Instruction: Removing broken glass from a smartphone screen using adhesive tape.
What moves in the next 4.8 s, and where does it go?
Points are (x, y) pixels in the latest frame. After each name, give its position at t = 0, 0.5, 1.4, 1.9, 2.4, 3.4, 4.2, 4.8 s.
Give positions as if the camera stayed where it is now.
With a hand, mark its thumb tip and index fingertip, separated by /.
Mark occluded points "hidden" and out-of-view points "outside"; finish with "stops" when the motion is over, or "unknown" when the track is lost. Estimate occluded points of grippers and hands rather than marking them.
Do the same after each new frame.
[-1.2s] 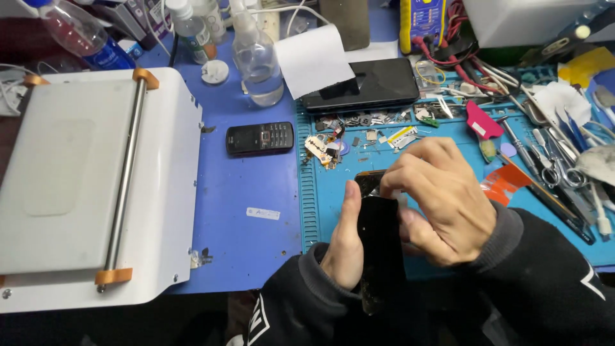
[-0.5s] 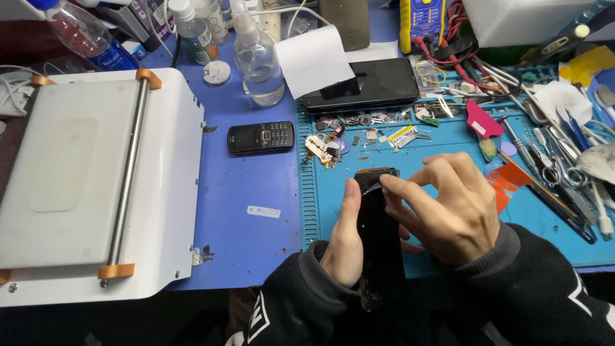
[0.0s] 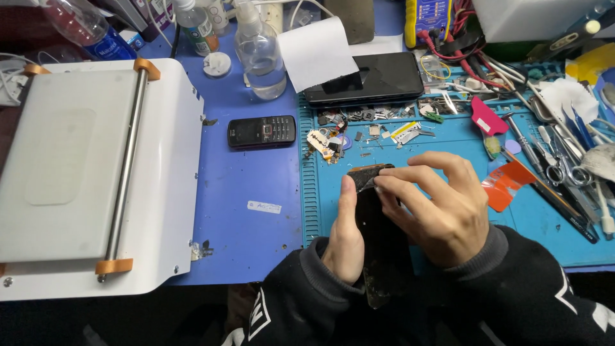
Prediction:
left hand: (342, 180)/(394, 180) (336, 174)/(391, 185) (335, 175)/(385, 171) (338, 177)/(388, 191) (335, 175)/(395, 180) (334, 179)/(381, 172) (338, 182)/(379, 173) (327, 175)/(381, 176)
right hand: (385, 195)/(384, 180) (384, 200)/(384, 189) (379, 203)/(373, 191) (395, 218)/(397, 211) (391, 221)/(400, 193) (394, 202)/(392, 187) (385, 185)/(379, 170) (378, 201)/(377, 190)

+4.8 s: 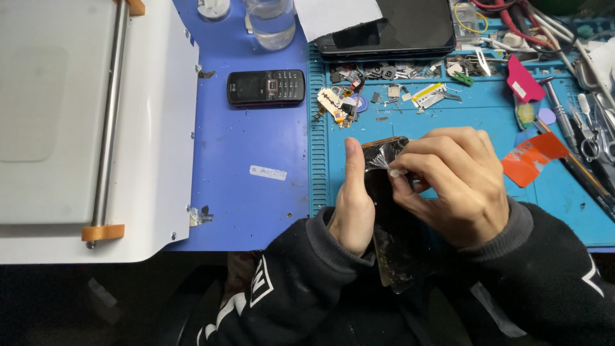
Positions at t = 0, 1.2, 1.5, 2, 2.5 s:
left hand: (343, 143)/(402, 147) (348, 144)/(414, 152) (342, 142)/(413, 153) (346, 142)/(419, 151) (354, 149)/(402, 146)
right hand: (397, 175)/(399, 162) (405, 166)/(416, 168) (406, 186)/(408, 178) (422, 174)/(421, 151) (412, 151)/(408, 134)

